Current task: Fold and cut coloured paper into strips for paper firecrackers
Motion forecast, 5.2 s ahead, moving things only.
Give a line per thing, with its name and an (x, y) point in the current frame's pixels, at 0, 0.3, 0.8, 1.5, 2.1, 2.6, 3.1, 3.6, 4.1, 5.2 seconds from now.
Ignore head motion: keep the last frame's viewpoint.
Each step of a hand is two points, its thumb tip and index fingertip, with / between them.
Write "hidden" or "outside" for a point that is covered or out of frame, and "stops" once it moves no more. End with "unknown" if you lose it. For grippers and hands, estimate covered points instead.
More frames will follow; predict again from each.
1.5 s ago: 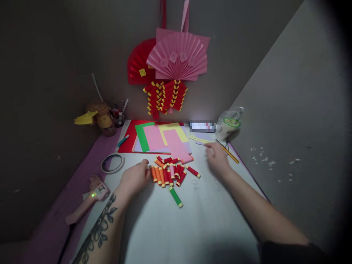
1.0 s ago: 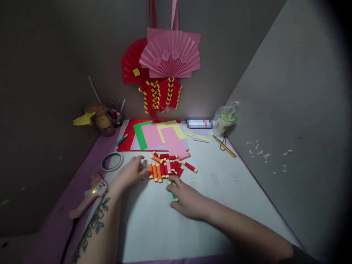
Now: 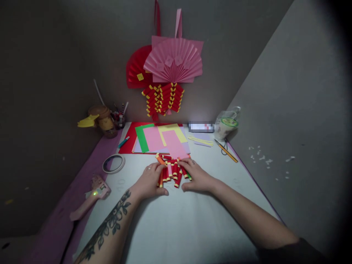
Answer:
green paper firecracker: (189, 176) (188, 176) (188, 176) (187, 175) (186, 159) (186, 141) stops
large bunch of paper firecrackers: (170, 172) (169, 174) (171, 175) (172, 174) (167, 133) stops
small bunch of paper firecrackers: (167, 158) (167, 158) (167, 158) (167, 158) (167, 158) (171, 172) (168, 176) (166, 173) (165, 168) (158, 139)
left hand: (168, 195)/(166, 166) (171, 192)/(170, 165) (172, 190)/(172, 163) (173, 186)/(172, 163) (164, 124)/(158, 120) (168, 172)/(169, 157) (163, 188)/(165, 166) (166, 176)/(165, 167) (162, 169)/(169, 162) (153, 134)/(153, 130)
right hand: (183, 190)/(177, 163) (171, 194)/(169, 165) (173, 191)/(169, 166) (173, 189)/(169, 168) (169, 130)/(173, 122) (180, 163)/(176, 157) (169, 185)/(165, 164) (168, 175)/(168, 170) (176, 168)/(178, 168) (164, 149)/(166, 142)

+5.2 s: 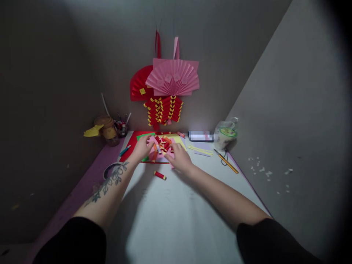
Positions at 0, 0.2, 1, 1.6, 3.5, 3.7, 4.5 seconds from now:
pink paper sheet: (176, 158) (176, 158) (176, 158) (175, 162) hidden (162, 174) (177, 176)
small bunch of paper firecrackers: (158, 149) (157, 141) stops
left hand: (153, 144)/(153, 141) (154, 159)/(152, 155) (154, 159)/(154, 161) (160, 168)/(171, 173) unknown
right hand: (164, 160)/(165, 153) (159, 183)/(158, 178) (179, 175)/(173, 173) (185, 181)/(179, 170) (177, 160)/(171, 155) (186, 189)/(178, 180) (185, 185)/(187, 187)

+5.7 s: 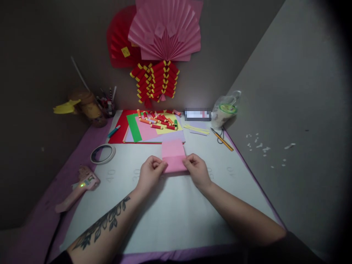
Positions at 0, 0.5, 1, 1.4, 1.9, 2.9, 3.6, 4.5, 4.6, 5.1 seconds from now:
pink paper sheet: (174, 157) (174, 158) (174, 155) (173, 155) (174, 156) (176, 158) (177, 159) (168, 159) stops
left hand: (167, 162)/(162, 164) (168, 164)/(167, 163) (169, 164)/(169, 164) (169, 164)/(168, 166) (168, 165)/(166, 168) (167, 164)/(166, 167) (170, 165)/(168, 167) (160, 166)/(157, 171) (158, 166)/(156, 170) (160, 166)/(167, 166)
right hand: (183, 159)/(186, 164) (184, 158)/(188, 164) (184, 158)/(188, 164) (184, 158)/(189, 160) (185, 160)/(190, 160) (179, 165)/(178, 163) (179, 165)/(178, 164) (177, 163)/(178, 167) (176, 163)/(177, 166) (176, 164)/(173, 163)

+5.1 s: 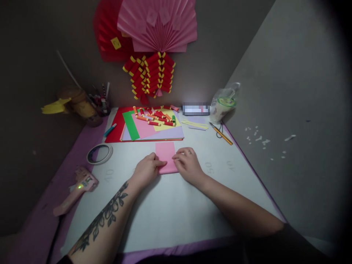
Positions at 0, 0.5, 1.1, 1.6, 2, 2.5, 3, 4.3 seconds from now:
pink paper sheet: (166, 157) (167, 158) (166, 158) (167, 159) (165, 158) (164, 158) (160, 151) (157, 146)
left hand: (160, 164)/(167, 163) (158, 165)/(166, 163) (158, 166)/(166, 163) (163, 176)/(167, 162) (166, 175)/(165, 163) (164, 177)/(164, 163) (161, 172)/(159, 154) (153, 170)/(159, 166)
right hand: (175, 161)/(172, 160) (167, 187)/(166, 177) (162, 189)/(158, 178) (174, 182)/(177, 180) (176, 172)/(176, 170) (177, 158)/(177, 151) (167, 160)/(166, 159) (169, 166)/(165, 158)

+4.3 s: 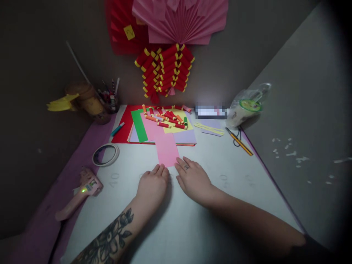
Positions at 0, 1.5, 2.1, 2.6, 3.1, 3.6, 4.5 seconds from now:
left hand: (161, 178)/(167, 172) (166, 185)/(160, 174) (166, 184)/(160, 172) (168, 177)/(162, 176) (176, 189)/(175, 169) (165, 185)/(167, 172) (164, 161)/(160, 149)
right hand: (178, 175)/(174, 165) (177, 174)/(176, 164) (174, 175)/(171, 166) (179, 172)/(179, 163) (179, 172)/(180, 164) (172, 181)/(167, 172) (178, 171)/(178, 169)

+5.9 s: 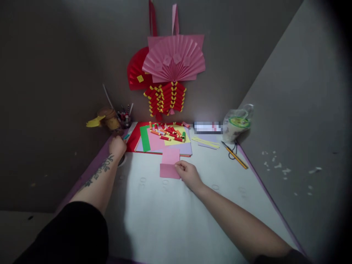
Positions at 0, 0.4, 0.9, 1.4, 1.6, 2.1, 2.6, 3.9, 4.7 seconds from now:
teal craft knife: (127, 138) (167, 165) (169, 163) (170, 163) (170, 162) (171, 163) (171, 163) (170, 164) hidden
left hand: (130, 138)/(129, 140) (166, 164)/(167, 162) (167, 166)/(166, 162) (167, 166)/(165, 162) (167, 166)/(165, 162) (167, 165)/(166, 164) stops
right hand: (176, 167)/(175, 169) (177, 166)/(177, 166) (175, 165)/(177, 161) (178, 165)/(179, 160) (177, 165)/(179, 157) (179, 163)/(179, 159) (179, 164)/(181, 158) (179, 164)/(179, 163) (179, 165)/(180, 162)

